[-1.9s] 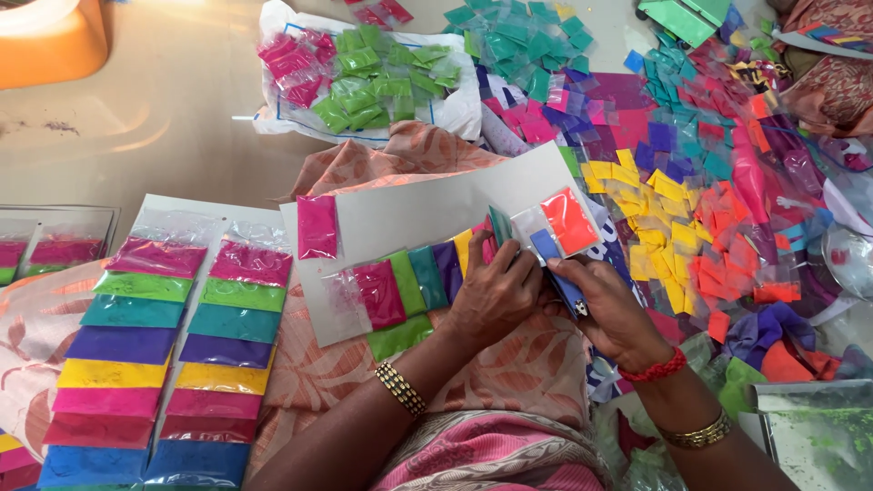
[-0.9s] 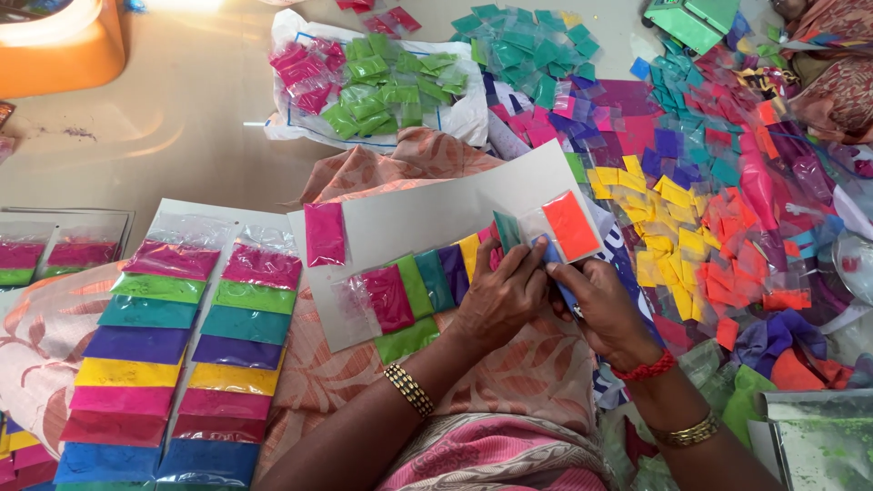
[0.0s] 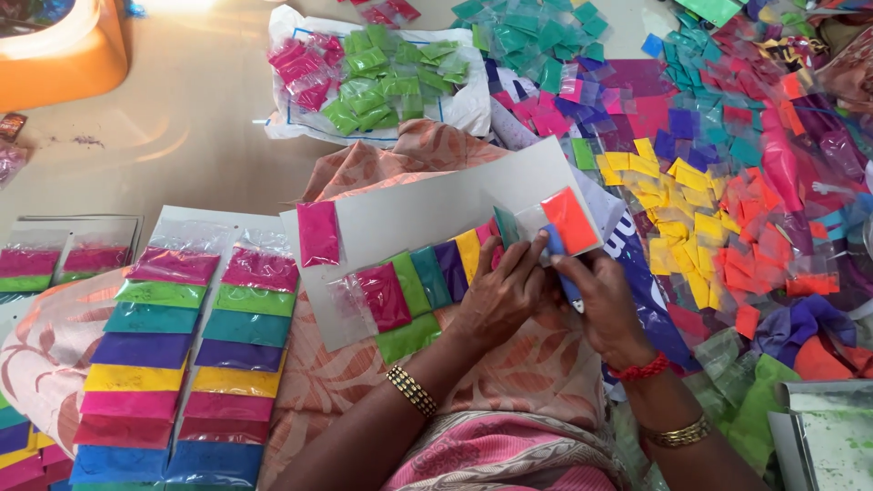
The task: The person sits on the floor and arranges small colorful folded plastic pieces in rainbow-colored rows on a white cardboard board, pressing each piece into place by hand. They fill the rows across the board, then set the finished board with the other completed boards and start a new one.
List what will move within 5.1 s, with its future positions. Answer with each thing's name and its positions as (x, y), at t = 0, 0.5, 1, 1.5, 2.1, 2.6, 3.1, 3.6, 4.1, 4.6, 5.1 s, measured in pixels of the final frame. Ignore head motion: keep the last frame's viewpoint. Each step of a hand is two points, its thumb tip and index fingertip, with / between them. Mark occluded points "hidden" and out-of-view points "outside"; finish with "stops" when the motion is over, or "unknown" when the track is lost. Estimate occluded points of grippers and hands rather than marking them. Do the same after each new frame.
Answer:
white cardboard with colorful packets: (443, 243) (439, 250) (435, 250) (440, 247) (437, 251) (444, 246) (448, 254) (450, 249) (461, 246) (447, 220) (442, 276)
blue stapler: (565, 274) (647, 269) (633, 275) (620, 281) (535, 368) (552, 377) stops
left hand: (536, 285)/(535, 266) (547, 287)/(550, 251) (542, 281)/(542, 239) (559, 279)/(550, 213) (550, 282)/(554, 211) (543, 267)/(540, 202) (344, 344)/(313, 310) (342, 344)/(332, 320) (361, 305)/(371, 305) (312, 180)/(309, 171) (343, 194)/(345, 176)
right hand: (561, 257)/(554, 254) (644, 261)/(646, 252) (632, 270)/(628, 258) (614, 283)/(610, 261) (526, 395)/(509, 339) (558, 337)/(554, 305) (583, 238)/(589, 214) (566, 220)/(566, 205) (588, 244)/(585, 234) (566, 310)/(553, 283) (485, 417)/(477, 382)

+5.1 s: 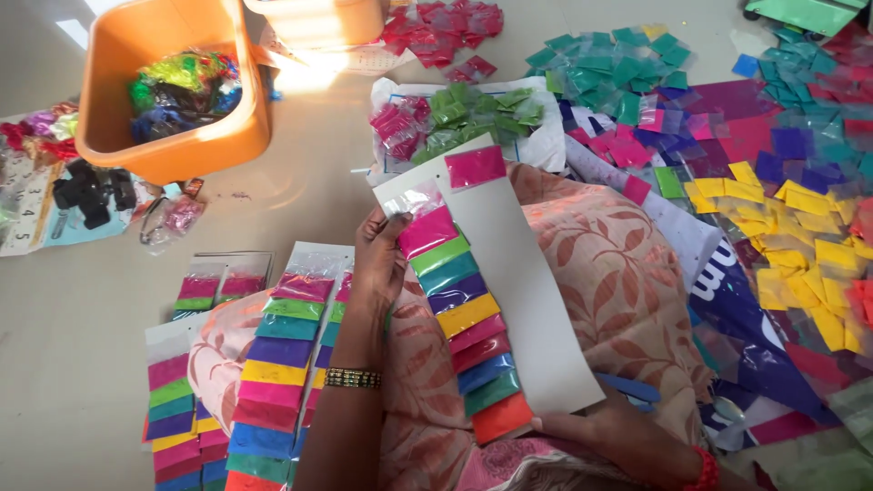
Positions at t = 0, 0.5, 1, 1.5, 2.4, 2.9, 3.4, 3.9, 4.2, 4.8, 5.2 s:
white cardboard with colorful packets: (494, 289) (498, 318) (491, 312) (498, 317) (484, 312) (489, 314) (464, 303) (497, 286) (511, 298) (518, 310) (524, 312)
left hand: (406, 219)/(408, 203) (433, 216)/(438, 196) (423, 236)/(424, 207) (430, 244)/(434, 221) (434, 284)/(442, 266) (439, 278)/(447, 262) (415, 282)/(420, 261) (441, 310)/(446, 276) (458, 287)/(473, 261) (464, 289)/(465, 254) (472, 301)/(471, 266)
right hand: (537, 425)/(532, 393) (529, 468)/(519, 417) (599, 324)/(586, 312) (541, 250)/(538, 220) (553, 211)/(551, 159) (548, 215)/(533, 201) (512, 201)/(497, 188) (600, 206)/(593, 187) (638, 270)/(633, 257) (634, 284)/(634, 263) (642, 284)/(658, 258)

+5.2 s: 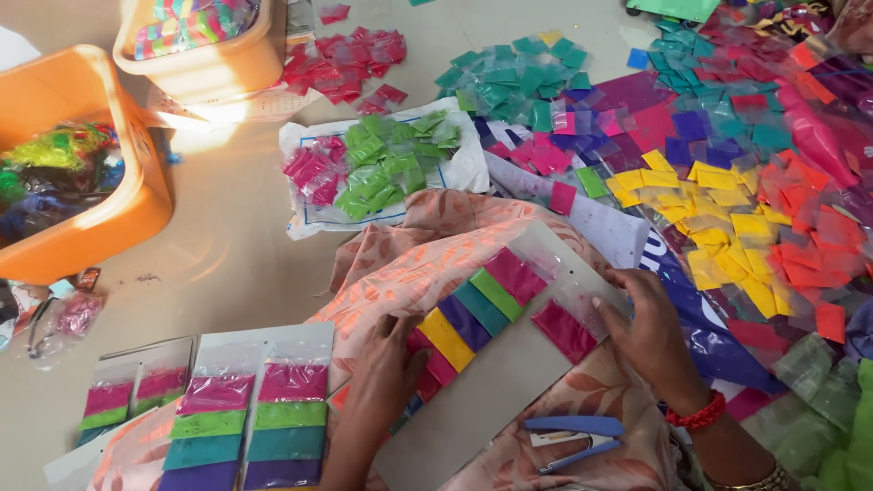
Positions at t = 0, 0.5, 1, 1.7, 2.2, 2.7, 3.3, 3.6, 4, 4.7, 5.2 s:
white cardboard with colorful packets: (484, 352) (476, 349) (493, 343) (492, 341) (485, 338) (471, 351) stops
green plastic packet: hidden hidden hidden (431, 166) (427, 175) (493, 410) (516, 378) (548, 346) (557, 340) (554, 345) (550, 349)
left hand: (427, 354)/(420, 315) (427, 344)/(418, 310) (444, 353)/(431, 319) (446, 350)/(434, 317) (434, 341)/(420, 307) (472, 390)/(474, 379) (491, 357)/(482, 344) (527, 327)/(514, 310) (541, 310)/(530, 296) (538, 309)/(529, 296) (530, 328)/(524, 305)
right hand: (595, 301)/(606, 272) (459, 228)/(441, 207) (437, 172)/(452, 160) (438, 165)/(442, 156) (451, 160)/(446, 142) (517, 384)/(507, 360) (566, 338)/(568, 310) (601, 296)/(595, 284) (598, 305)/(592, 290) (573, 336)/(568, 312) (565, 364)/(556, 325)

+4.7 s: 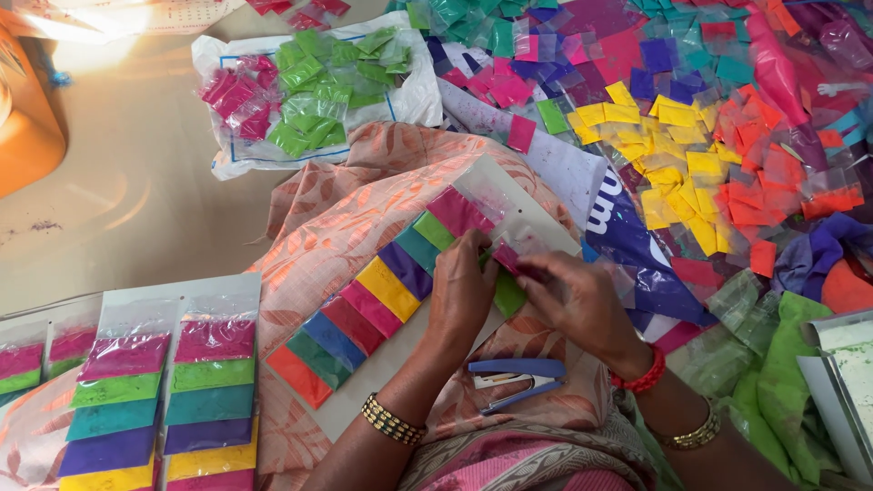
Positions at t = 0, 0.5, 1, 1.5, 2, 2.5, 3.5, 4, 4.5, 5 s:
green plastic packet: (507, 292) (504, 296) (495, 293) (495, 293) (495, 295) (491, 287) (490, 289) (493, 288) (492, 291) (486, 286)
left hand: (493, 256)/(485, 243) (484, 275)/(479, 252) (489, 303)/(474, 270) (489, 301)/(474, 271) (491, 302)/(477, 272) (482, 312)/(472, 287) (486, 314)/(479, 291) (488, 313)/(480, 293) stops
right hand: (526, 282)/(522, 259) (517, 310)/(510, 272) (532, 308)/(510, 279) (529, 311)/(511, 280) (530, 305)/(515, 282) (526, 303)/(511, 278) (528, 304)/(515, 280) (531, 300)/(513, 279) (522, 303)/(506, 280) (523, 303)/(502, 279)

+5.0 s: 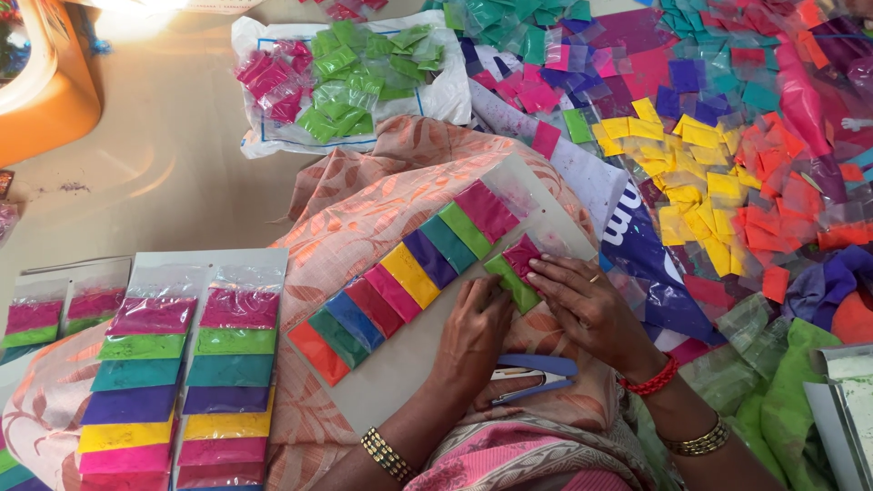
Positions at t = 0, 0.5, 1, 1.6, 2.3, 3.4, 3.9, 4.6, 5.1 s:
blue stapler: (533, 375) (533, 375) (533, 375) (533, 375) (533, 375) (533, 375) (533, 375) (533, 375) (513, 386)
green plastic packet: (513, 282) (515, 283) (525, 281) (527, 273) (519, 267) (519, 266) (520, 258) (519, 253) (517, 251)
left hand: (508, 311)/(509, 293) (508, 320)/(515, 286) (514, 321)/(517, 288) (525, 320)/(521, 286) (518, 324)/(529, 285) (527, 323)/(532, 290) (534, 310)/(537, 276) (532, 301)/(532, 269) (533, 300)/(532, 273)
right hand: (548, 302)/(529, 277) (548, 301)/(529, 276) (559, 281)/(548, 259) (578, 264)/(569, 247) (566, 255)/(585, 224) (552, 261)/(556, 236) (558, 251)/(565, 222) (588, 250)/(602, 230) (524, 400)/(520, 366)

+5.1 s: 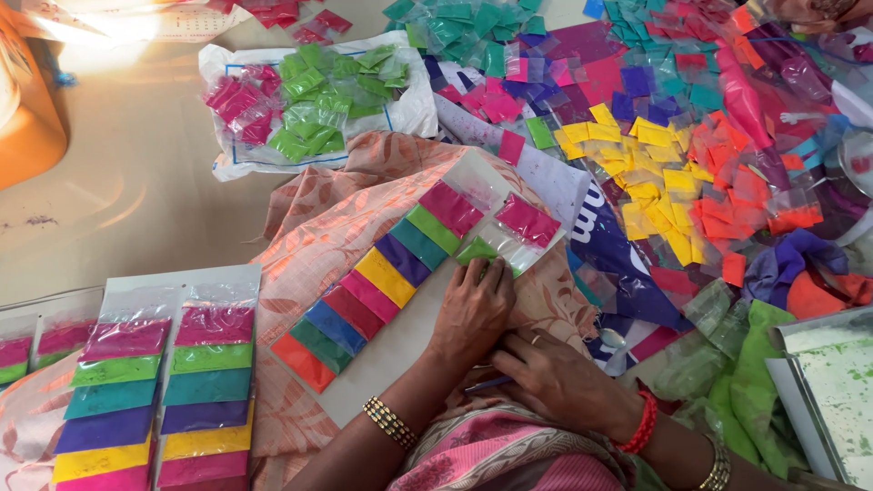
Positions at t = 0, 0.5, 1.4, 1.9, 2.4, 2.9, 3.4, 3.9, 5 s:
blue stapler: (488, 378) (577, 316) (558, 281) (545, 262) (546, 258) (543, 261) (537, 269) (566, 266) (514, 365)
left hand: (504, 295)/(503, 269) (506, 288)/(503, 268) (508, 281)/(502, 257) (506, 281)/(502, 254) (505, 285)/(503, 260) (502, 285)/(500, 270) (499, 294)/(498, 278) (500, 292)/(497, 273) (493, 307)/(490, 291)
right hand: (501, 392)/(496, 359) (592, 324)/(557, 300) (561, 271)/(548, 280) (539, 251)/(536, 272) (539, 248)/(545, 266) (535, 252)/(541, 265) (529, 263)/(535, 275) (566, 277)/(555, 265) (554, 275)/(553, 254)

